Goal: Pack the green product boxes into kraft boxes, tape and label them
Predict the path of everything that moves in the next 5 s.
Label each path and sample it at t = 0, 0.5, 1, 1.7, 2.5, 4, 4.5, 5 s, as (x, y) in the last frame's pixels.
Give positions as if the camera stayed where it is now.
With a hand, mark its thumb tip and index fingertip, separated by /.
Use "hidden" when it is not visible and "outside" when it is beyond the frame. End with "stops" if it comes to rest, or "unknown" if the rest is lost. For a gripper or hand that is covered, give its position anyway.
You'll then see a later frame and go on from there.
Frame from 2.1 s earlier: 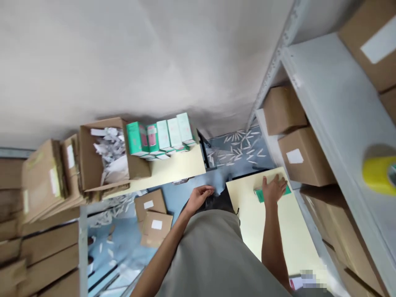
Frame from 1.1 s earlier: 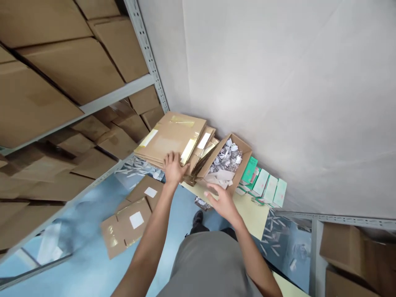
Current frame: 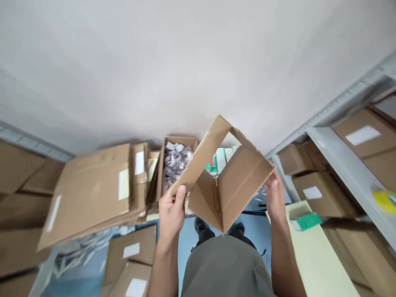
small kraft shipping box: (223, 177) (308, 244) (346, 278) (351, 275) (355, 275) (350, 273) (349, 271) (358, 272)
left hand: (183, 187)/(187, 178) (322, 214)/(308, 207) (368, 257)/(349, 249) (345, 252)/(339, 245) (343, 258)/(354, 241) (332, 244)/(320, 230) unknown
right hand: (272, 179)/(268, 165) (365, 260)/(359, 240) outside outside outside outside/(356, 291) outside/(340, 278) (374, 296)/(347, 277)

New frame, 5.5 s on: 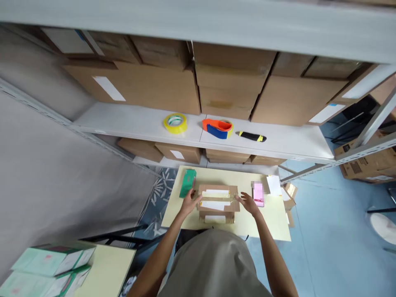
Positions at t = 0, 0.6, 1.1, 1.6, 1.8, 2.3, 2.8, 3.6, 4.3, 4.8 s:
orange and blue tape dispenser: (217, 128) (215, 126) (214, 181) (215, 202) (210, 208) (212, 218) (221, 206) (222, 196) (221, 197) (269, 194)
left hand: (202, 195)/(198, 188) (210, 139)/(214, 137) (203, 206)/(203, 202) (208, 221)/(208, 219) (196, 207)/(198, 200) (202, 208)/(201, 207) (196, 196)/(196, 197) (194, 192)/(193, 197) (204, 189)/(207, 184) (205, 189)/(205, 185)
right hand: (236, 196)/(240, 192) (215, 135)/(217, 126) (210, 192)/(212, 185) (211, 215)/(210, 209) (209, 220)/(210, 213) (217, 229)/(218, 222) (219, 210)/(227, 211) (215, 198)/(227, 198) (214, 201)/(226, 200) (259, 196)/(271, 197)

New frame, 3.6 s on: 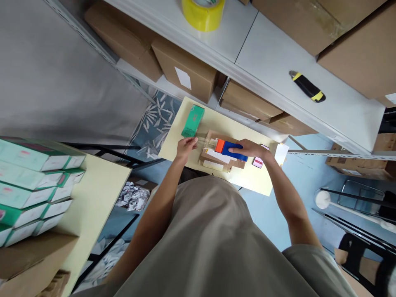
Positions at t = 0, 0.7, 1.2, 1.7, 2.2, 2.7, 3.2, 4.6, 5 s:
small kraft shipping box: (223, 155) (225, 157) (229, 155) (227, 155) (230, 163) (230, 163) (228, 156) (228, 155) (227, 159)
orange and blue tape dispenser: (231, 150) (230, 150) (278, 163) (276, 134) (273, 88) (263, 56) (272, 56) stops
left hand: (200, 136)/(196, 140) (213, 136)/(215, 131) (213, 136)/(212, 131) (212, 136)/(213, 132) (256, 107)/(269, 86) (236, 116)/(242, 99) (217, 146)/(207, 142) (203, 136)/(202, 130) (206, 160)/(205, 156)
right hand: (227, 151)/(237, 154) (226, 153)/(235, 155) (273, 163)/(279, 167) unknown

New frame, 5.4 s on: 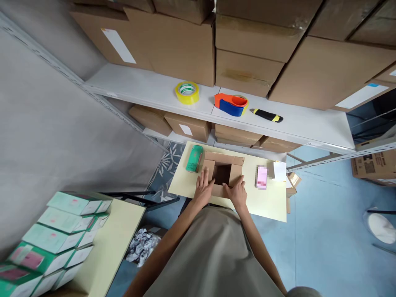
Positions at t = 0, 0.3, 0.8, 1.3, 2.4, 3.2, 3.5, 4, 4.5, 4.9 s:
small kraft shipping box: (222, 174) (222, 174) (142, 222) outside outside (47, 296) (50, 295) (54, 291) (61, 285) (49, 293)
crumpled paper wad: hidden hidden hidden hidden (56, 289) (87, 272) stops
crumpled paper wad: hidden hidden hidden hidden hidden hidden outside (80, 272) stops
crumpled paper wad: hidden hidden hidden hidden hidden hidden hidden outside outside (229, 182)
left hand: (207, 190)/(216, 179) (207, 187)/(209, 172) (134, 239)/(116, 228) outside outside unknown
right hand: (225, 183)/(243, 175) (236, 183)/(240, 179) (182, 202)/(189, 200) (89, 249)/(111, 234) (70, 258)/(96, 248) (74, 258)/(91, 249) (76, 258)/(90, 251) (79, 256)/(91, 250) (85, 252)/(94, 248) (84, 254)/(98, 252)

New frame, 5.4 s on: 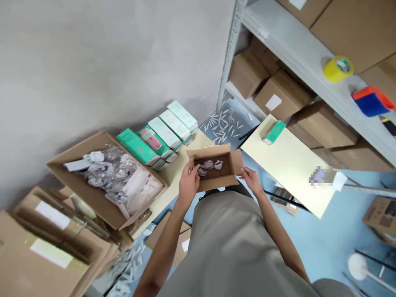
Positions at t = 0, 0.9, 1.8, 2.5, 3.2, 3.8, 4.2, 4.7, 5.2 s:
green product box: (274, 133) (274, 133) hidden (298, 158) (289, 155) (174, 167) stops
small kraft shipping box: (213, 167) (303, 158) (300, 157) (300, 157) (300, 157) (296, 150) (227, 152) (181, 166) (181, 165)
left hand: (195, 174)/(201, 164) (286, 147)/(297, 139) unknown
right hand: (241, 168)/(238, 172) (326, 172)/(317, 176) (330, 170)/(322, 169) (313, 169)/(325, 158) (306, 167)/(307, 158) (319, 158)/(312, 161) (253, 143)/(251, 146) (205, 147)/(210, 148) (201, 150)/(203, 150)

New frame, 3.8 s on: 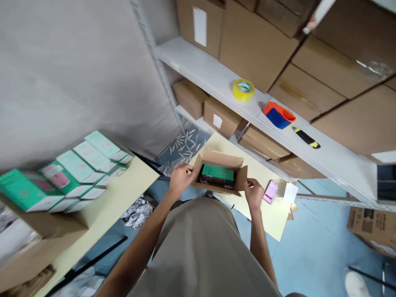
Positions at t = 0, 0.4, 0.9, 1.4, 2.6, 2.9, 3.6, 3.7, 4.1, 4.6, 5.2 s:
small kraft shipping box: (219, 173) (129, 189) (69, 214) (75, 211) (64, 214) (64, 213) (71, 212) (75, 210) (92, 210) (78, 213) (75, 213)
left hand: (194, 170)/(194, 173) (99, 207)/(101, 210) (20, 244)/(33, 231) unknown
right hand: (246, 179)/(244, 182) (165, 173)/(170, 175) (109, 185)/(125, 183) (96, 190)/(112, 187) (93, 196)/(105, 193) (94, 199)/(104, 196) (110, 191)/(117, 190) (118, 188)/(121, 190) (123, 192)/(130, 193) (113, 192)/(120, 191) (110, 194)/(115, 195)

